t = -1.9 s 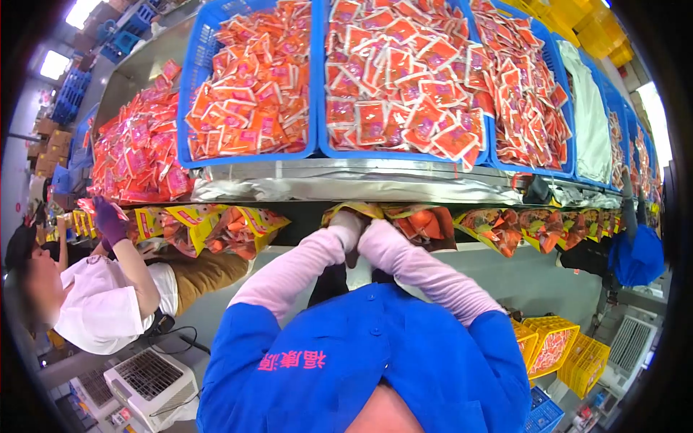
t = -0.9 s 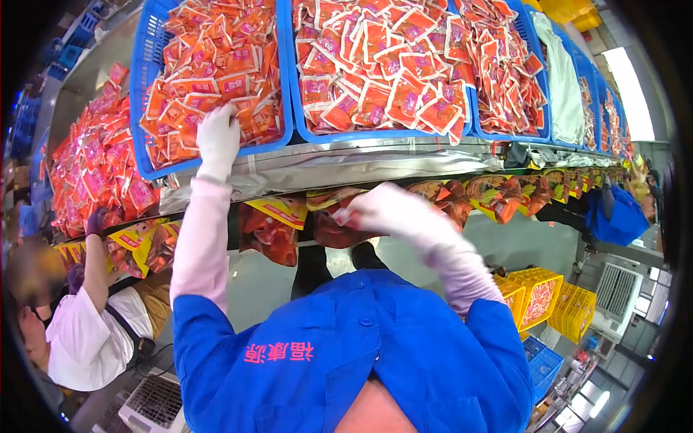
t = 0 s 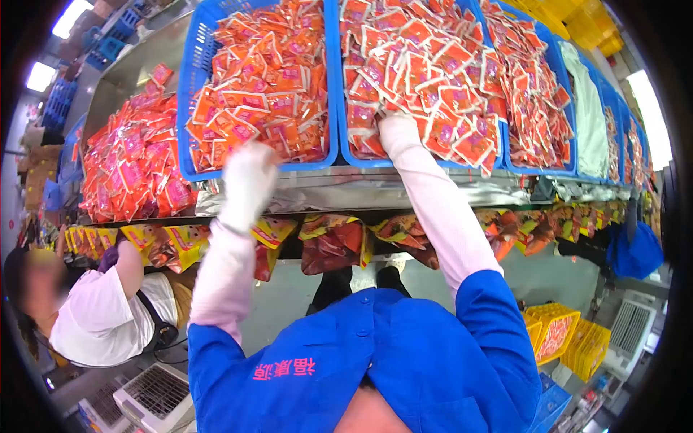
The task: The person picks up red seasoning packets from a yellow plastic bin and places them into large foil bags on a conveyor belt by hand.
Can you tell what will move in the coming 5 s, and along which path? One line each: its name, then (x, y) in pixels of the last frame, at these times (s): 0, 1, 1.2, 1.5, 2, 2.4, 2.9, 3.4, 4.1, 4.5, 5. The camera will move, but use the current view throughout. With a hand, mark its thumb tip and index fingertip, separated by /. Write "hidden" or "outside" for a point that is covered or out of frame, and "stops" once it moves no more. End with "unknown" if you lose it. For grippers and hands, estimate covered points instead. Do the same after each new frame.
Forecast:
red seasoning packet: hidden hidden hidden (268, 123) (355, 224) hidden hidden hidden hidden hidden hidden
red seasoning packets with white edges: hidden hidden hidden (447, 108) (424, 143) hidden hidden hidden hidden hidden hidden
red seasoning packet: hidden hidden hidden hidden hidden hidden hidden hidden hidden (300, 129) (367, 229)
red seasoning packets with white edges: hidden hidden hidden hidden hidden hidden hidden hidden hidden (381, 67) (415, 168)
yellow and red foil bag: (406, 238) (362, 236) (339, 222) (310, 233) (310, 233) (310, 233) (310, 233) (310, 233) hidden hidden hidden
yellow and red foil bag: hidden (422, 234) (422, 234) (422, 234) (422, 234) (352, 237) (306, 233) (306, 233) hidden hidden hidden
yellow and red foil bag: hidden hidden hidden hidden (448, 235) (448, 235) (448, 235) (448, 235) (304, 234) (274, 237) (274, 237)
left hand: (281, 167)/(276, 164) (344, 263)/(339, 263) (333, 259)/(330, 257) (284, 133)/(283, 133) (347, 220)/(353, 215) (347, 266)/(340, 260) (292, 153)/(281, 141) (348, 248)/(359, 244) (283, 179)/(267, 159) (315, 146)/(313, 142) (340, 235)/(338, 231)
right hand: (388, 128)/(388, 120) (350, 254)/(352, 252) (324, 243)/(329, 242) (419, 144)/(432, 127) (434, 140)/(427, 136) (366, 258)/(359, 252) (397, 158)/(405, 156) (404, 138)/(412, 131) (335, 232)/(332, 224) (378, 87)/(387, 63) (422, 160)/(413, 160)

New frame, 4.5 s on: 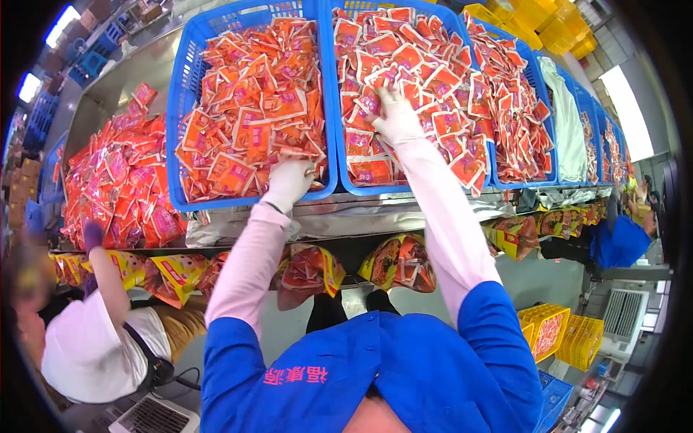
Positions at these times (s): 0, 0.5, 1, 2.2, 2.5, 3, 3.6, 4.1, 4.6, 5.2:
red seasoning packet: (295, 158) (376, 261) hidden hidden hidden hidden hidden hidden hidden hidden
red seasoning packets with white edges: (377, 95) (421, 201) hidden hidden hidden hidden hidden hidden hidden hidden
red seasoning packet: hidden hidden hidden hidden hidden (271, 159) (344, 274) (324, 298) (343, 288) hidden
red seasoning packets with white edges: hidden hidden hidden hidden hidden (369, 115) (370, 258) hidden hidden hidden
red seasoning packets with white edges: hidden hidden hidden hidden hidden hidden hidden hidden (406, 115) (399, 257)
yellow and red foil bag: (401, 263) (401, 263) (341, 254) (261, 276) (261, 276) hidden hidden hidden hidden hidden
yellow and red foil bag: hidden (455, 264) (455, 264) (354, 271) (320, 274) (296, 289) (296, 289) (296, 289) (296, 289) hidden
yellow and red foil bag: hidden hidden hidden (427, 250) (427, 250) (427, 250) (367, 278) (324, 253) (290, 279) (290, 279)
yellow and red foil bag: hidden hidden hidden hidden hidden hidden hidden (438, 269) (438, 269) (417, 279)
left hand: (310, 175)/(308, 171) (350, 268)/(349, 265) (342, 296)/(340, 297) (343, 299)/(338, 292) (310, 290)/(308, 286) (295, 170)/(289, 163) (344, 280)/(337, 271) (323, 302)/(318, 300) (344, 279)/(346, 261) (389, 293)/(390, 276)
right hand: (374, 116)/(383, 90) (428, 194)/(418, 193) (342, 291)/(347, 291) (356, 293)/(359, 290) (347, 293)/(343, 284) (367, 131)/(362, 114) (382, 249)/(380, 243) (313, 279)/(314, 269) (406, 145)/(408, 137) (417, 261)/(416, 258)

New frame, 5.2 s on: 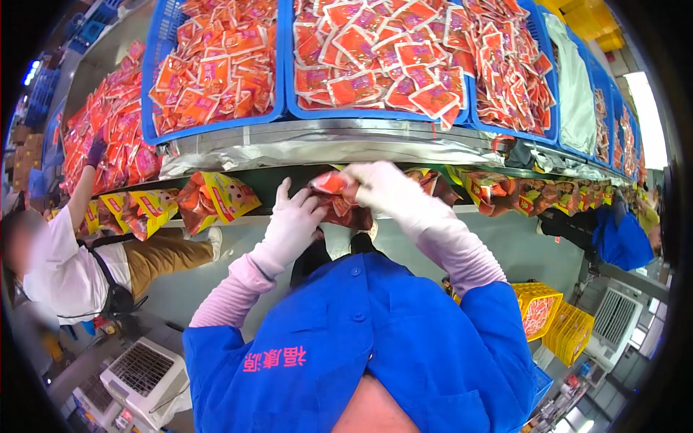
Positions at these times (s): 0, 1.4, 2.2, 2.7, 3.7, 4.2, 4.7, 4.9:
red seasoning packets with white edges: hidden hidden (359, 46) (342, 176) hidden hidden hidden hidden
red seasoning packet: hidden hidden (237, 84) (347, 210) hidden hidden hidden hidden
red seasoning packet: hidden hidden hidden hidden (241, 75) (352, 208) hidden hidden
yellow and red foil bag: (342, 206) (241, 202) (241, 202) (241, 202) hidden hidden hidden hidden
yellow and red foil bag: (431, 185) (328, 198) (245, 194) (245, 194) (245, 194) (245, 194) hidden hidden
yellow and red foil bag: hidden (423, 189) (423, 189) (330, 188) (262, 189) (262, 189) (262, 189) hidden
yellow and red foil bag: hidden hidden hidden hidden (357, 192) (346, 191) (314, 194) (267, 193)
left hand: (324, 223)/(324, 204) (324, 236)/(320, 209) (244, 96)/(238, 92) (330, 212)/(337, 202) (247, 90)/(250, 84) (338, 208)/(339, 200) (324, 200)/(326, 189) (275, 113)/(272, 106)
right hand: (350, 188)/(352, 186) (351, 205)/(346, 198) (351, 75)/(363, 72) (357, 178)/(353, 172) (363, 82)/(362, 73) (363, 226)/(367, 220) (389, 111)/(396, 94) (411, 82)/(421, 85)

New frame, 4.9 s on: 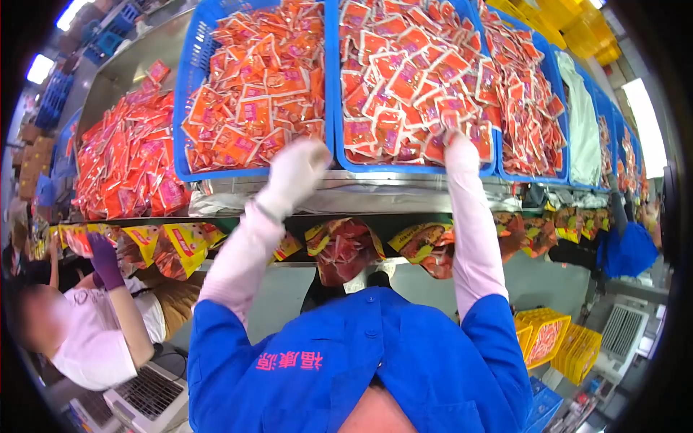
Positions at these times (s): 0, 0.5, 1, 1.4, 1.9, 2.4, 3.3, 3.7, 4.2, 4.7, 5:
red seasoning packets with white edges: (442, 141) (447, 142) (428, 226) hidden hidden hidden hidden hidden hidden hidden hidden
red seasoning packets with white edges: hidden hidden hidden hidden (444, 142) (449, 161) hidden hidden hidden hidden hidden
red seasoning packet with white edges: hidden hidden hidden hidden hidden hidden hidden (312, 218) (342, 255) hidden hidden
yellow and red foil bag: (426, 248) (426, 248) (404, 260) (366, 229) (325, 262) (325, 262) (325, 262) hidden hidden hidden hidden
yellow and red foil bag: hidden hidden hidden (441, 238) (441, 238) (397, 252) (219, 258) (219, 258) (219, 258) hidden hidden
yellow and red foil bag: hidden hidden hidden hidden hidden (451, 247) (323, 231) (284, 256) (284, 256) (284, 256) (246, 239)
yellow and red foil bag: hidden hidden hidden hidden hidden hidden (400, 241) (400, 241) (343, 247) (317, 241) (294, 247)
left hand: (332, 169)/(328, 161) (305, 132)/(301, 132) (397, 277)/(394, 261) (352, 272)/(350, 273) (275, 141)/(275, 135) (377, 275)/(383, 256) (313, 274)/(312, 273) (246, 154)/(238, 143) (350, 274)/(346, 263) (284, 273)/(283, 271) (240, 244)/(240, 245)
right hand: (446, 137)/(453, 140) (456, 131)/(465, 131) (440, 214)/(434, 207) (340, 251)/(343, 251) (448, 146)/(450, 140) (460, 159)/(455, 150) (334, 261)/(336, 256) (333, 237)/(336, 226) (366, 261)/(361, 250) (328, 258)/(329, 252) (291, 243)/(291, 243)

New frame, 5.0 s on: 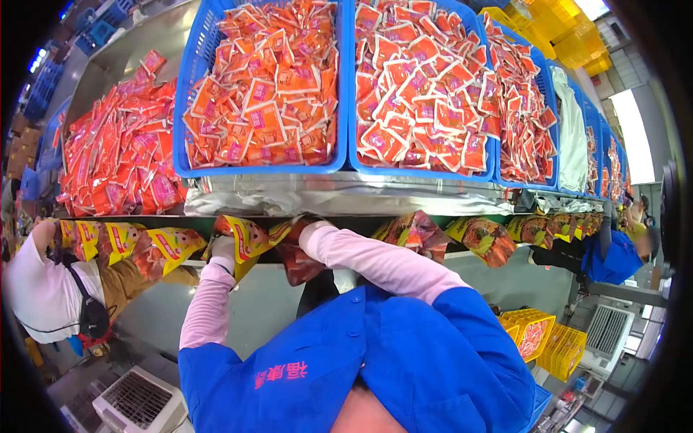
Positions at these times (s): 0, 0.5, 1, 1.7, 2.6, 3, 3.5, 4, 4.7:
red seasoning packet: hidden (258, 115) (374, 250) hidden hidden hidden hidden hidden hidden
red seasoning packets with white edges: hidden hidden hidden (394, 140) (386, 241) hidden hidden hidden hidden
red seasoning packets with white edges: hidden hidden hidden hidden hidden hidden (416, 133) (481, 174) hidden
red seasoning packet: hidden hidden hidden hidden hidden hidden (289, 132) (413, 239) hidden
yellow and red foil bag: (300, 249) (280, 250) (280, 250) hidden hidden hidden hidden hidden hidden
yellow and red foil bag: (415, 235) (415, 235) (365, 237) (358, 251) (358, 251) (358, 251) hidden hidden hidden
yellow and red foil bag: hidden hidden (464, 245) (464, 245) (404, 241) (365, 238) (348, 245) stops
yellow and red foil bag: hidden hidden hidden hidden (510, 247) (510, 247) (510, 247) (510, 247) (367, 238)
left hand: (236, 246)/(236, 247) (268, 136)/(261, 122) (355, 255)/(368, 243) (321, 210)/(316, 206) (390, 261)/(391, 256) (358, 261)/(356, 241) (306, 147)/(291, 143) (409, 244)/(412, 237) (358, 264)/(355, 262)
right hand: (294, 245)/(293, 245) (393, 141)/(393, 130) (351, 250)/(354, 247) (392, 149)/(394, 137) (386, 268)/(386, 262) (380, 248)/(374, 246) (407, 149)/(408, 139) (471, 193)/(464, 176) (368, 244)/(364, 243)

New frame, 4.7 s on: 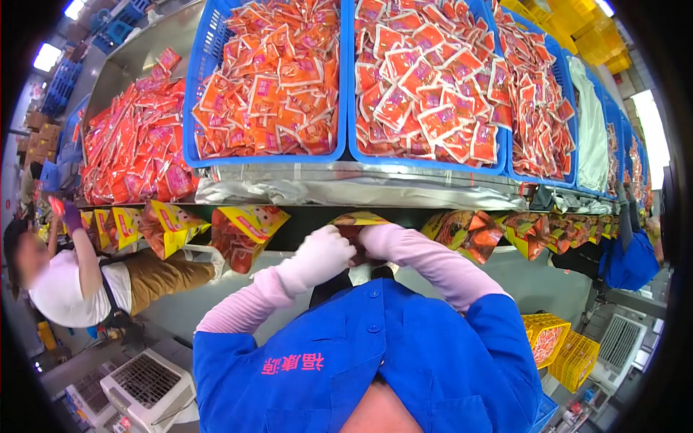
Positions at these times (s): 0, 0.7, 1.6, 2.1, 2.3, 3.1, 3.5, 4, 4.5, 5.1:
red seasoning packet: hidden hidden hidden (282, 111) (443, 257) hidden hidden hidden hidden hidden
red seasoning packets with white edges: hidden hidden hidden (456, 133) (498, 192) hidden hidden hidden hidden hidden
red seasoning packets with white edges: hidden hidden hidden hidden hidden hidden (450, 155) (448, 234) hidden hidden
yellow and red foil bag: (357, 231) (325, 237) (325, 237) hidden hidden hidden hidden hidden hidden hidden
yellow and red foil bag: (463, 233) (463, 233) (382, 243) (368, 236) (368, 236) (368, 236) hidden hidden hidden hidden
yellow and red foil bag: hidden hidden hidden hidden hidden (442, 235) (442, 235) (417, 249) (379, 236) (346, 243)
left hand: (348, 257)/(345, 255) (285, 153)/(286, 144) (362, 223)/(360, 219) (301, 135)/(303, 125) (430, 246)/(439, 243) (315, 140)/(307, 131) (299, 139)/(302, 134) (414, 264)/(416, 244) (367, 224)/(363, 218) (299, 141)/(295, 136)
right hand: (364, 237)/(361, 236) (455, 139)/(450, 131) (385, 222)/(382, 216) (457, 135)/(460, 124) (494, 197)/(487, 176) (414, 168)/(412, 156) (459, 148)/(459, 141) (449, 235)/(453, 223) (370, 241)/(372, 236) (345, 255)/(340, 250)

